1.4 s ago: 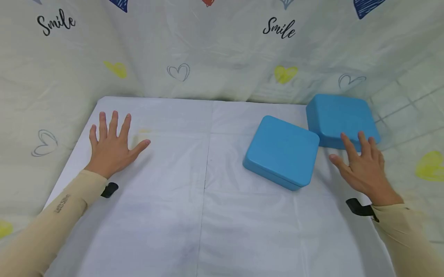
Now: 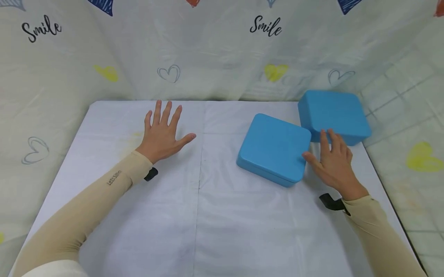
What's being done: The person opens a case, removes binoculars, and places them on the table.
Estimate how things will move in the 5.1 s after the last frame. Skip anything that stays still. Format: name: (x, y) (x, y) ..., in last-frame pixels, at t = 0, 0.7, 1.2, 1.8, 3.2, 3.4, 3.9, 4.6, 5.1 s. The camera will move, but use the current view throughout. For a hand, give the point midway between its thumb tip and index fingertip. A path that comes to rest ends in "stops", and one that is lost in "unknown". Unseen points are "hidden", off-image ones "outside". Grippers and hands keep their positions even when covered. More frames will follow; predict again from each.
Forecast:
blue plastic case: (274, 148) (274, 148) (274, 148) (275, 147) (268, 150) (264, 150) (257, 151) (245, 152) (242, 153)
right hand: (321, 141) (311, 139) (306, 142) (309, 145) (297, 152) (294, 152) (286, 152) (273, 151) (270, 152)

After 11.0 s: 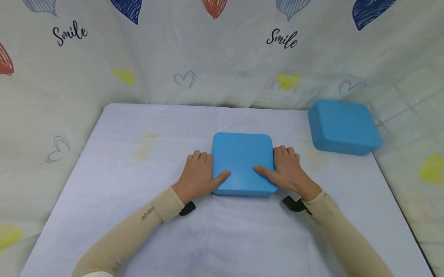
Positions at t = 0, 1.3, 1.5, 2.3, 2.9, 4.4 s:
blue plastic case: (243, 163) (230, 162) (227, 162) (223, 162) (215, 163) (191, 164)
left hand: (225, 172) (211, 171) (209, 171) (203, 172) (196, 172) (171, 174)
right hand: (272, 160) (258, 158) (255, 158) (251, 159) (244, 160) (220, 163)

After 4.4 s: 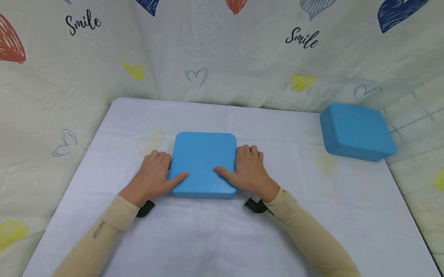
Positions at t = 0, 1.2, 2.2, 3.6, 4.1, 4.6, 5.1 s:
blue plastic case: (204, 164) (196, 167) (196, 168) (193, 170) stops
left hand: (182, 173) (173, 177) (173, 177) (169, 180) stops
right hand: (233, 164) (225, 168) (226, 168) (223, 170) stops

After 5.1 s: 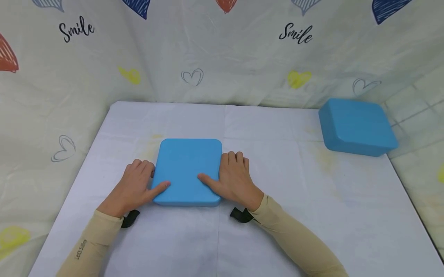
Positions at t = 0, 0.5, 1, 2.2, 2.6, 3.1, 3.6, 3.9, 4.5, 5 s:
blue plastic case: (188, 172) (187, 170) (187, 169) (184, 170) (184, 170) (181, 169) (174, 171) (173, 175) (173, 179) (172, 179)
left hand: (164, 183) (164, 182) (163, 180) (161, 183) (160, 182) (157, 181) (150, 182) (149, 186) (148, 189) (146, 178)
right hand: (218, 172) (217, 169) (216, 168) (214, 168) (213, 166) (210, 164) (204, 168) (204, 174) (206, 181) (208, 174)

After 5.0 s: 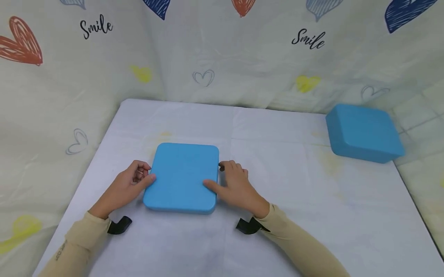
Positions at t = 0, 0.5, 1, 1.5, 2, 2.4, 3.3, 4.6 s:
left hand: (157, 175) (159, 167) (162, 162) (163, 162) (163, 162) (163, 162) (164, 162) (161, 167)

